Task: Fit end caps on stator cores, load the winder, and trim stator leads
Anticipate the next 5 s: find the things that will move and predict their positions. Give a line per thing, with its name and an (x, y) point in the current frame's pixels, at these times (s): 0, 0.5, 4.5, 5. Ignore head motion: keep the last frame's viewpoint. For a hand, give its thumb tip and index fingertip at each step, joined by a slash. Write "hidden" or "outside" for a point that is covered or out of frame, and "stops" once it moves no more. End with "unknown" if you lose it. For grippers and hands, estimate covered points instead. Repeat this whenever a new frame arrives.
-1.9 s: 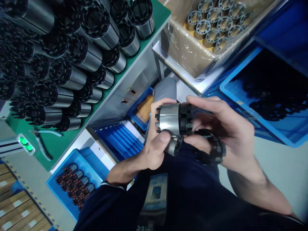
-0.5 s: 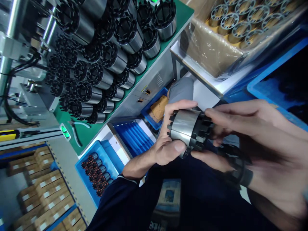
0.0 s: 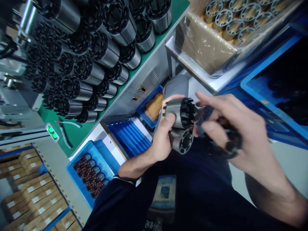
steel stator core: (174, 113) (157, 98) hidden hidden
steel stator core: (182, 140) (180, 126) hidden hidden
black plastic end cap: (188, 113) (163, 97) hidden hidden
black plastic end cap: (223, 141) (218, 124) hidden hidden
left hand: (164, 113)/(182, 102) (126, 106)/(167, 108) (66, 45)/(47, 23) (34, 65)/(21, 45)
right hand: (199, 125)/(196, 96) (207, 144)/(223, 113) unknown

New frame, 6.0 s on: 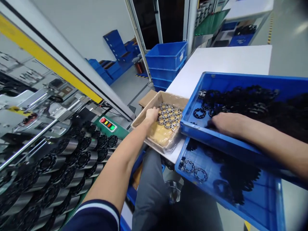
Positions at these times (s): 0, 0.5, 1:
left hand: (161, 117)/(158, 113) (162, 111)/(159, 108) (150, 148)/(151, 134)
right hand: (203, 123)/(211, 125) (208, 119)/(197, 119) (208, 104)/(211, 96)

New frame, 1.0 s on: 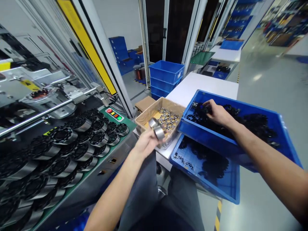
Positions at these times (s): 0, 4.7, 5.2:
steel stator core: (159, 133) (128, 201) (139, 227)
right hand: (200, 110)/(202, 106) (128, 226)/(132, 189) outside/(138, 204)

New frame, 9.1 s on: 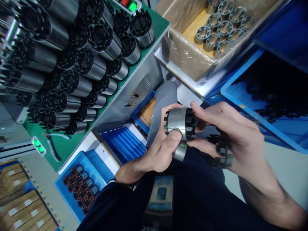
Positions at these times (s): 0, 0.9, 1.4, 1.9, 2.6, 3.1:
steel stator core: (177, 123) (141, 110) (124, 108) (117, 112) (116, 126) (122, 115)
steel stator core: (180, 151) (169, 128) (156, 119) (149, 122) (148, 130) (143, 136)
black plastic end cap: (190, 124) (145, 108) (127, 107) (120, 112) (120, 125) (124, 114)
black plastic end cap: (221, 151) (190, 127) (178, 121) (166, 122) (167, 132) (159, 136)
left hand: (180, 132)/(181, 107) (120, 124)/(165, 103) (111, 119)/(141, 99) (108, 130)/(132, 97) (90, 144)/(119, 105) (87, 116)/(146, 102)
right hand: (188, 138)/(194, 102) (184, 145)/(196, 136) (170, 140)/(190, 110) (167, 139)/(170, 112) (171, 150)/(176, 121) (165, 154)/(168, 122)

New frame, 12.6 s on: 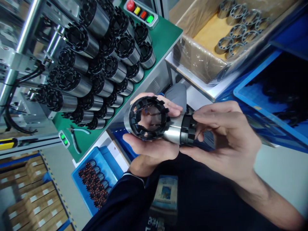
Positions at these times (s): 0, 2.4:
steel stator core: (143, 119) (192, 126)
steel stator core: (173, 129) (197, 146)
left hand: (105, 123)/(155, 96) (182, 117)/(199, 125)
right hand: (178, 152)/(196, 116) (223, 121)/(224, 106)

